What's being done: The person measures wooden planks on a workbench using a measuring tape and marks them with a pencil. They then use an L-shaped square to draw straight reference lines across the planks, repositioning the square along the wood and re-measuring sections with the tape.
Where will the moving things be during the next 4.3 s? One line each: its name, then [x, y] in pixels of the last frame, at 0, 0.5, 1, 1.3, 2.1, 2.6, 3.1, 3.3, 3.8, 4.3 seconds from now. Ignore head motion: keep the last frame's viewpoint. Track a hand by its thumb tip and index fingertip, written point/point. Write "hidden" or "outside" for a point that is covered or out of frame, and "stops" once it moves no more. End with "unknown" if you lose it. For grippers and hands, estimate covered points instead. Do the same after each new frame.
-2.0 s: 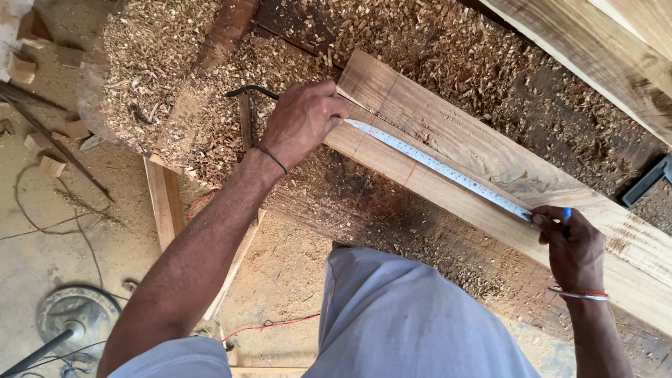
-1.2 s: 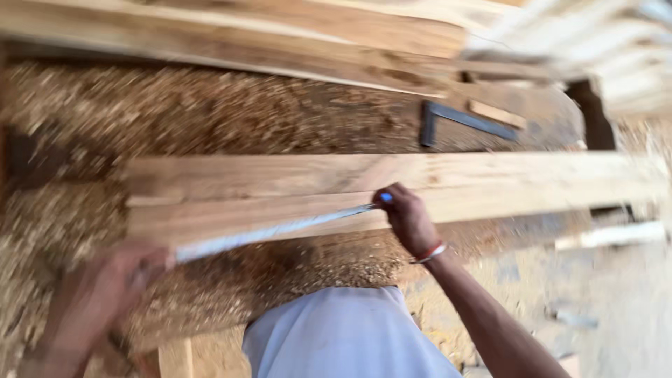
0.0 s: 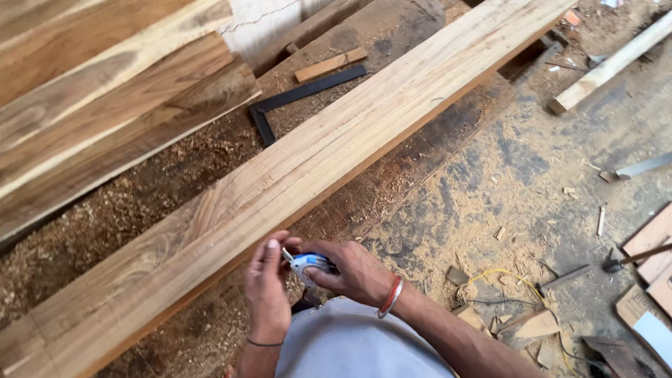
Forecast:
white and blue tape measure: [309, 267] [248, 264] [81, 258] [113, 209] [117, 215] stops
blue pen: hidden [268, 253] [258, 270] [245, 273] [255, 271] [282, 267] [397, 229] [457, 210] [459, 212] [437, 181]
black L-shaped try square: [294, 94] [294, 94] [294, 94] [294, 94] [294, 94] [294, 94] [294, 94] [294, 94] [285, 110] [283, 111]
left hand: [273, 245]/[287, 237] [238, 263]/[259, 256] [82, 258]/[70, 247] [121, 206]/[115, 195] [235, 243]/[220, 214] [272, 252]/[248, 213] [322, 205]/[301, 182] [300, 150]/[286, 132] [262, 130]/[234, 135] [257, 132]/[232, 131]
right hand: [310, 275]/[303, 253] [261, 267]/[269, 250] [251, 277]/[259, 273] [237, 280]/[242, 274] [250, 279]/[255, 270] [279, 275]/[282, 269] [388, 230]/[385, 227] [437, 207]/[431, 209] [445, 204]/[442, 210] [425, 174]/[423, 182]

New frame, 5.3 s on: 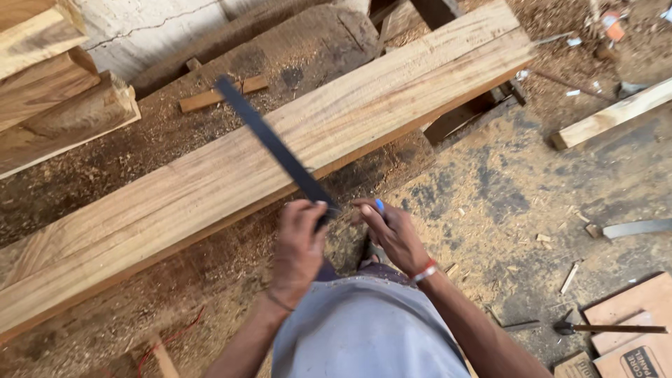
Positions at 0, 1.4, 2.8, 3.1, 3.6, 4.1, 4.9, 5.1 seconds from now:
blue pen: [381, 209] [381, 159] [412, 164] [435, 124] [390, 180] [396, 175] [393, 182] [393, 180]
black L-shaped try square: [286, 158] [334, 106] [357, 103] [311, 107] [334, 128] [350, 127] [347, 137] [347, 137]
left hand: [328, 229]/[323, 206] [347, 183]/[360, 152] [374, 195]/[366, 151] [300, 148]/[305, 124] [298, 75]/[296, 83] [291, 90]/[270, 72] [319, 94]/[304, 83] [320, 91]/[308, 80]
right hand: [368, 211]/[358, 208] [364, 165]/[358, 169] [393, 163]/[386, 159] [415, 117]/[401, 116] [379, 177]/[377, 177] [382, 171]/[373, 167] [378, 179]/[367, 181] [379, 179]/[370, 179]

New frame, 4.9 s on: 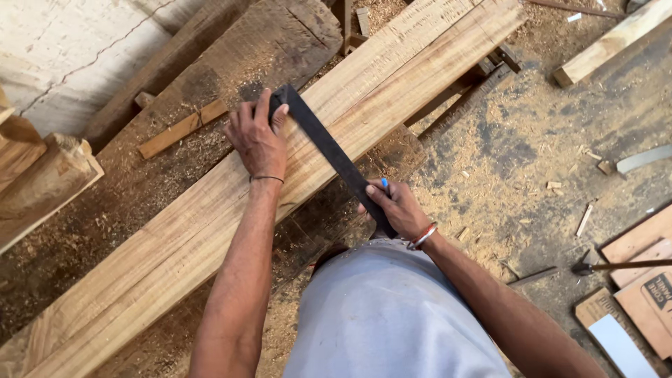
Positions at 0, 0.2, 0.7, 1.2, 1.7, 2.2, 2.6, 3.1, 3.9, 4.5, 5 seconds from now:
blue pen: [385, 186] [385, 184] [389, 182] [389, 181] [388, 181] [388, 181] [390, 182] [391, 181] [352, 94] [334, 98] [342, 103]
black L-shaped try square: [328, 146] [328, 144] [329, 142] [329, 142] [329, 141] [329, 141] [330, 141] [331, 140] [340, 142] stops
right hand: [369, 187]/[358, 188] [369, 187]/[360, 185] [373, 184]/[362, 184] [374, 183]/[363, 180] [374, 183]/[362, 182] [374, 183]/[363, 180] [374, 183]/[364, 182] [376, 182]/[365, 180] [339, 90]/[333, 89] [328, 100]/[319, 92] [333, 104]/[328, 102]

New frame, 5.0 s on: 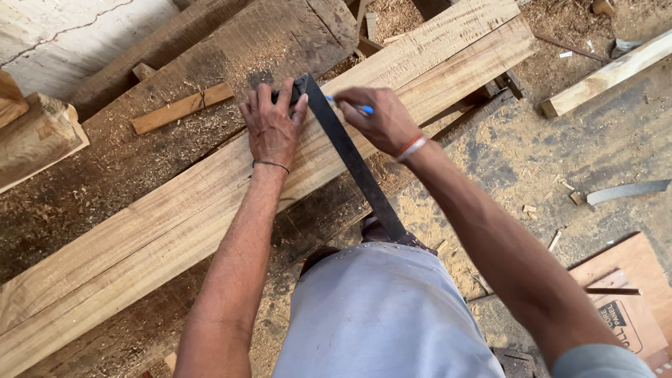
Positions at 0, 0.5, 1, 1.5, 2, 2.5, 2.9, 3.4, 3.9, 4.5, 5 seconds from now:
blue pen: [352, 105] [343, 95] [402, 152] [360, 192] [350, 197] [351, 197] [350, 196] [350, 196] [352, 196] [339, 122] [328, 130]
black L-shaped try square: [343, 144] [339, 143] [342, 144] [318, 152] [309, 162] [310, 161] [310, 161] [310, 161] [311, 161] [317, 160] [318, 159]
left hand: [304, 98]/[287, 82] [303, 99]/[285, 80] [302, 99]/[286, 81] [280, 107]/[267, 95] [270, 115]/[254, 100] [270, 112]/[254, 97] [268, 112]/[252, 97] [270, 113]/[254, 97] [270, 114]/[255, 98] [276, 114]/[257, 99] [279, 113]/[259, 96]
right hand: [343, 105]/[337, 102] [333, 93]/[327, 88] [388, 153]/[383, 151] [352, 191]/[361, 196] [339, 198]/[346, 205] [341, 198]/[345, 202] [341, 198]/[345, 204] [340, 198]/[345, 202] [342, 199]/[347, 203] [326, 116]/[324, 108] [317, 133]/[313, 128]

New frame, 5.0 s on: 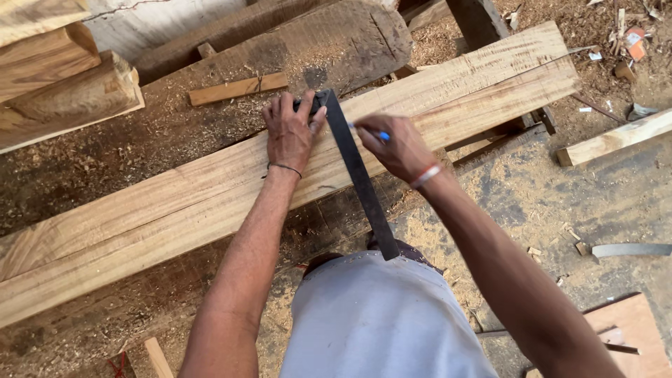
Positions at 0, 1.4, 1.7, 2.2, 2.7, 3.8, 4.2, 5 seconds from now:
blue pen: [372, 131] [391, 199] [330, 239] [276, 294] [220, 278] [124, 291] [132, 281] [136, 281]
black L-shaped try square: [353, 160] [345, 159] [270, 206] [218, 315] [142, 294] [96, 263] [108, 259] [111, 256]
left hand: [325, 110]/[309, 92] [314, 106]/[308, 89] [218, 176]/[195, 156] [177, 331]/[157, 332] [82, 307]/[54, 306] [62, 209]/[52, 191] [70, 208]/[67, 187] [77, 206]/[70, 184]
right hand: [362, 132]/[357, 128] [377, 207]/[386, 221] [320, 243]/[332, 245] [274, 302]/[288, 294] [211, 289]/[228, 284] [115, 300]/[130, 300] [119, 288]/[132, 283] [122, 288]/[136, 280]

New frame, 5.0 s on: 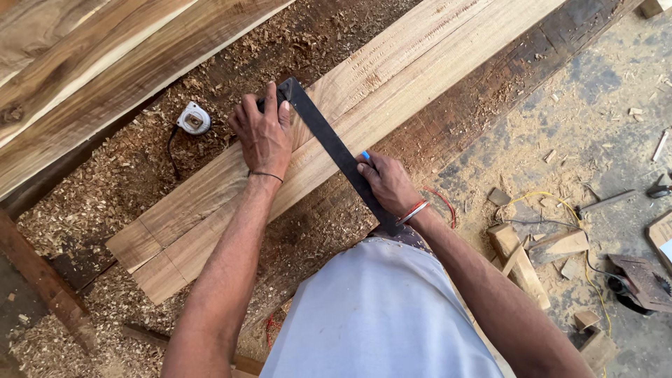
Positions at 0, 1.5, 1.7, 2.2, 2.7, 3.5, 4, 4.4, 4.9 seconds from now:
blue pen: [366, 159] [401, 142] [410, 103] [363, 92] [362, 99] [341, 97] [346, 99] [344, 113] [397, 157]
right hand: [360, 165]/[360, 162] [384, 133]/[391, 148] [402, 90]/[391, 104] [352, 86]/[352, 88] [353, 93]/[348, 94] [334, 98]/[330, 90] [336, 101]/[332, 98] [334, 113]/[330, 109] [385, 160]/[392, 163]

